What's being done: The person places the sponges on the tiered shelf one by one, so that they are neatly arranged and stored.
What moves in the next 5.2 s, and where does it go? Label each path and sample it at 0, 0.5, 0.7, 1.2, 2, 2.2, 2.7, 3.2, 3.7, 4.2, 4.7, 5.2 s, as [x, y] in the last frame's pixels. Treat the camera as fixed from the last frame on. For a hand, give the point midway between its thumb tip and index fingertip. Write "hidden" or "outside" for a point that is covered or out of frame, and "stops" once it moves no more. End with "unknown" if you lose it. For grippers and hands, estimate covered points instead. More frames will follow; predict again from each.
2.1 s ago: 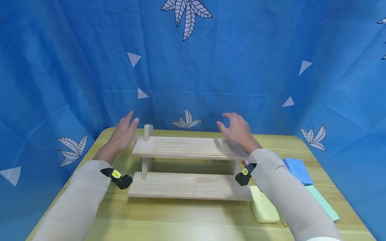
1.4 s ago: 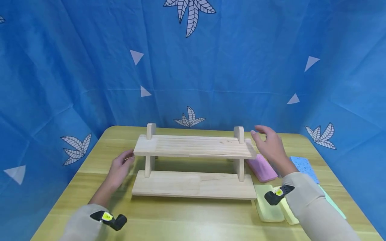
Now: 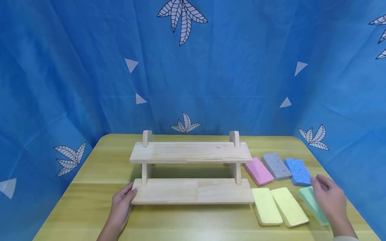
green sponge: [315, 204] [315, 204] [315, 204] [317, 203] [318, 202] [318, 202] [317, 201] [314, 191] [297, 173] [283, 165] [251, 156] [234, 154]
right hand: [316, 175] [335, 191] [335, 196] [332, 207] [327, 209] [327, 210] [327, 210] [326, 199] [311, 182] [291, 171] [261, 162] [242, 158]

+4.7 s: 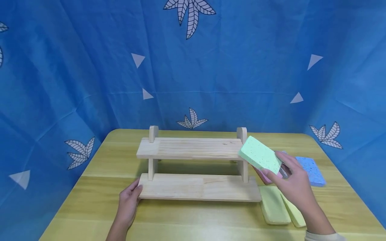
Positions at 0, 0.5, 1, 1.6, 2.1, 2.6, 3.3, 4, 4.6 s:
green sponge: [260, 156] [241, 153] [230, 152] [215, 151] [204, 150] [191, 149] [174, 150] [158, 150] [155, 147]
right hand: [269, 160] [250, 156] [239, 154] [224, 152] [213, 150] [199, 149] [183, 149] [167, 148] [163, 146]

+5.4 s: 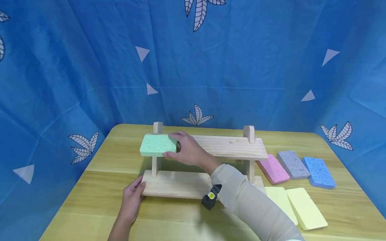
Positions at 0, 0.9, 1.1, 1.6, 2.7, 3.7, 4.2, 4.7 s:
right hand: [168, 143] [176, 144] [182, 144] [194, 143] [213, 143] [228, 145] [238, 146] [247, 147]

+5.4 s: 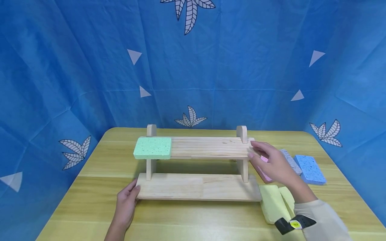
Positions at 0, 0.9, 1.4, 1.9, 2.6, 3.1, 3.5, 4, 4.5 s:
right hand: [250, 148] [269, 150] [280, 152] [289, 158] [307, 165] [316, 169] [316, 171] [314, 173] [314, 174]

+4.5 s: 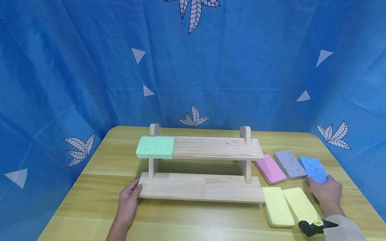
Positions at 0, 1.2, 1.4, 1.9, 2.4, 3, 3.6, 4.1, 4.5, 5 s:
blue sponge: [314, 171] [315, 173] [317, 173] [314, 166] [303, 149] [282, 137] [254, 142] [242, 146] [238, 149] [233, 150]
right hand: [319, 177] [321, 178] [323, 178] [321, 169] [309, 153] [290, 143] [262, 147] [251, 150] [247, 150] [242, 150]

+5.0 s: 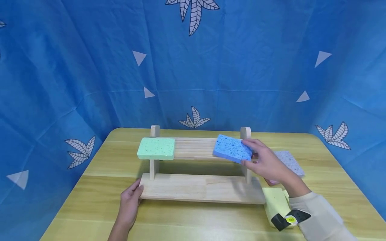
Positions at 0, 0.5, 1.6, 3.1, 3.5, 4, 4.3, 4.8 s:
blue sponge: [233, 149] [229, 151] [214, 151] [195, 150] [192, 150] stops
right hand: [242, 150] [238, 151] [223, 149] [204, 148] [201, 147] [201, 147] [204, 148] [214, 148]

